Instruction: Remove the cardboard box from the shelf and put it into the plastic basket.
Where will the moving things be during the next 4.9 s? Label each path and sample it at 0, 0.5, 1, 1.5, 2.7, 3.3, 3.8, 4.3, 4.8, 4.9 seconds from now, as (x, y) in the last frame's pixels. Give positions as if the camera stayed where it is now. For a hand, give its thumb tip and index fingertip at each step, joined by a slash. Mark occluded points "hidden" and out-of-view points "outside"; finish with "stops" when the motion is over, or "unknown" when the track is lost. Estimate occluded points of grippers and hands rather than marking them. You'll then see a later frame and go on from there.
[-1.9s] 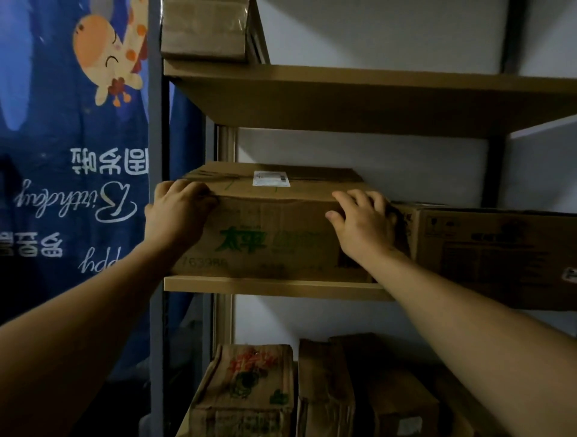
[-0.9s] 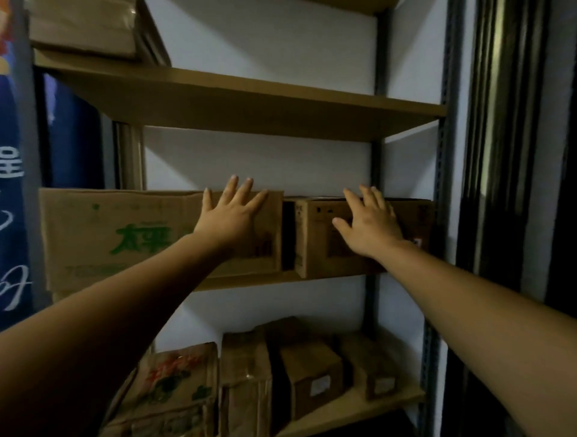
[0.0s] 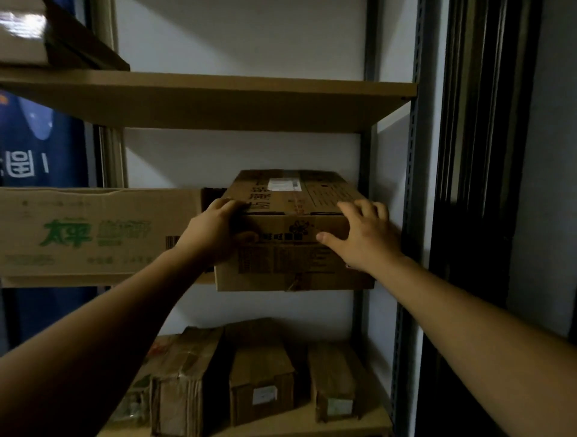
large cardboard box with black print: (293, 234) (297, 221) (298, 215) (296, 242) (298, 248) stops
small crumpled cardboard box: (332, 381) (332, 381) (332, 381) (332, 381) (332, 381) (330, 375) (333, 366) (334, 357) (336, 362) (336, 367)
left hand: (255, 231)/(249, 196) (245, 268)/(240, 223) (244, 311)/(240, 258) (248, 226)/(244, 189) (324, 388)/(313, 353) (329, 393)/(321, 382) (327, 372)/(325, 361) (326, 340)/(328, 341) (328, 349)/(319, 337) (330, 360)/(321, 352)
right hand: (319, 230)/(338, 198) (327, 263)/(347, 223) (335, 297)/(353, 255) (327, 226)/(339, 193) (341, 382)/(350, 349) (344, 393)/(345, 367) (346, 367)/(355, 345) (346, 345)/(349, 338) (348, 351)/(357, 341) (348, 354)/(354, 348)

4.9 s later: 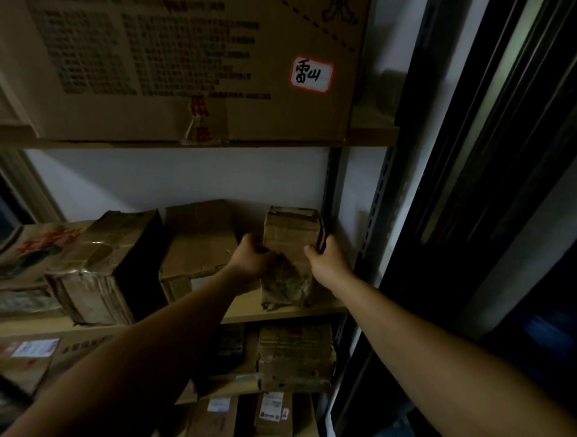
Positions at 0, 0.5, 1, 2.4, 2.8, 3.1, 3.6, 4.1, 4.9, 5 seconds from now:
small crumpled cardboard box: (290, 255) (280, 253) (286, 250) (300, 267) (312, 252) stops
left hand: (281, 249)/(273, 240) (293, 246)/(268, 232) (286, 237)/(262, 218) (290, 256)/(284, 249) (200, 258)/(196, 231) (185, 278)/(182, 259) (171, 229)/(165, 229) (160, 226)/(158, 204) (168, 254)/(168, 244) (171, 255)/(169, 242)
right hand: (305, 243)/(315, 235) (311, 235)/(312, 227) (296, 236)/(298, 230) (304, 256)/(303, 240) (234, 254)/(244, 229) (211, 287)/(222, 252) (232, 224)/(257, 206) (221, 217)/(232, 204) (234, 244)/(242, 228) (234, 246)/(240, 229)

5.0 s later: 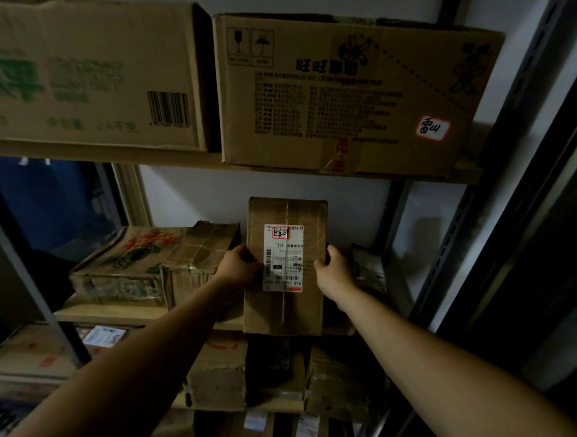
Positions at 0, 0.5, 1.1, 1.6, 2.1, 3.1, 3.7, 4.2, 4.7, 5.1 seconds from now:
cardboard box with red-and-white label: (286, 266) (284, 266) (271, 294) (188, 351) outside outside outside outside outside outside
left hand: (265, 261)/(260, 250) (266, 270)/(254, 241) (244, 316)/(237, 278) (117, 420)/(119, 371) outside outside outside outside outside outside
right hand: (318, 259)/(320, 245) (312, 263)/(319, 247) (298, 293)/(321, 268) (229, 355)/(274, 312) outside/(23, 342) outside outside outside outside outside

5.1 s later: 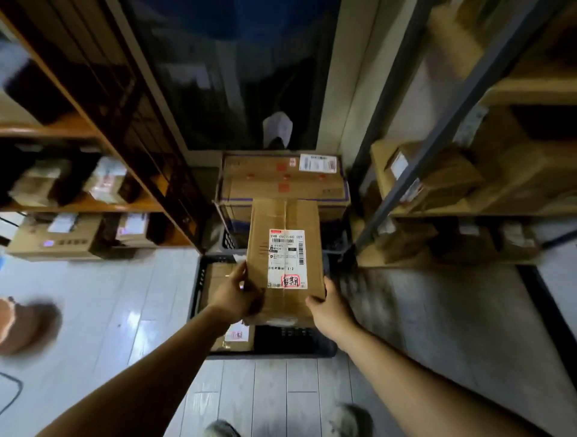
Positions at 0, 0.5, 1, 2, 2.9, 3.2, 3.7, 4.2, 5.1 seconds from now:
cardboard box with red-and-white label: (285, 261) (296, 300) (296, 298) (300, 304) (302, 310) (302, 310) (302, 310) (302, 310) hidden
left hand: (259, 291)/(254, 260) (283, 320)/(278, 304) (286, 330)/(280, 303) (286, 330)/(287, 305) (290, 346)/(268, 301) (289, 376)/(259, 309) outside/(434, 315) unknown
right hand: (308, 296)/(317, 276) (309, 322)/(316, 299) (308, 334)/(311, 305) (310, 332)/(314, 310) (344, 339)/(350, 314) (364, 360)/(377, 313) outside unknown

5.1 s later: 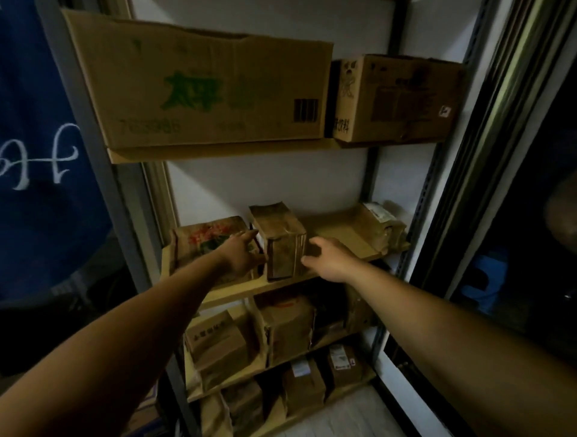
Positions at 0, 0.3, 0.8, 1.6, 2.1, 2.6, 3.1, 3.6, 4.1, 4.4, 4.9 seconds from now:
taped cardboard box with blue-and-white label: (279, 239) (279, 240) (283, 237) (302, 233) (306, 240) (312, 229) (323, 224) (262, 289) outside outside outside
left hand: (267, 256)/(254, 226) (278, 240)/(265, 221) (291, 234)/(282, 223) (307, 241)/(300, 250) (309, 241)/(288, 237) (315, 251)/(295, 236) (333, 260)/(317, 235) (283, 351)/(248, 325) outside outside outside
right hand: (300, 255)/(309, 236) (291, 237)/(294, 215) (298, 234)/(291, 218) (326, 222)/(323, 220) (327, 239)/(326, 236) (343, 241)/(342, 227) (356, 250)/(355, 228) (309, 312)/(309, 289) outside outside outside

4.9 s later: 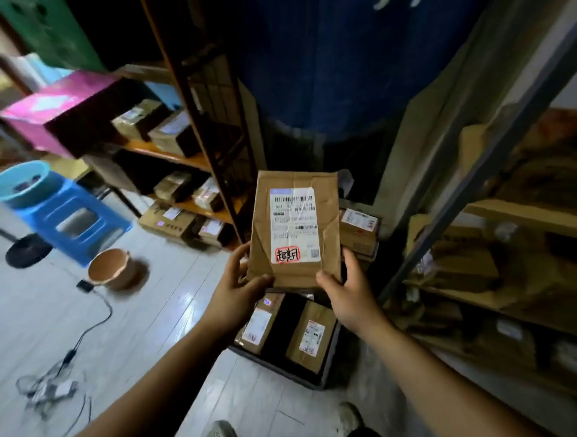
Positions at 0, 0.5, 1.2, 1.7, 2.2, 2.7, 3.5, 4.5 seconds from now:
taped cardboard box with blue-and-white label: (295, 230) (289, 287) (308, 331) (313, 334) (316, 326) (310, 330) (310, 330) hidden
flat cardboard box with red and green picture: (536, 162) (536, 162) (536, 162) (536, 162) (536, 162) (536, 162) (536, 162) (563, 159)
left hand: (270, 276)/(258, 242) (262, 311)/(265, 289) (294, 346)/(291, 330) (295, 353)/(297, 329) (302, 342)/(305, 318) (287, 343)/(287, 314) (340, 338)/(355, 290) outside
right hand: (316, 270)/(323, 245) (293, 322)/(306, 306) (312, 349)/(320, 340) (304, 357)/(315, 340) (315, 345)/(318, 330) (306, 351)/(320, 334) (384, 390)/(408, 378) outside

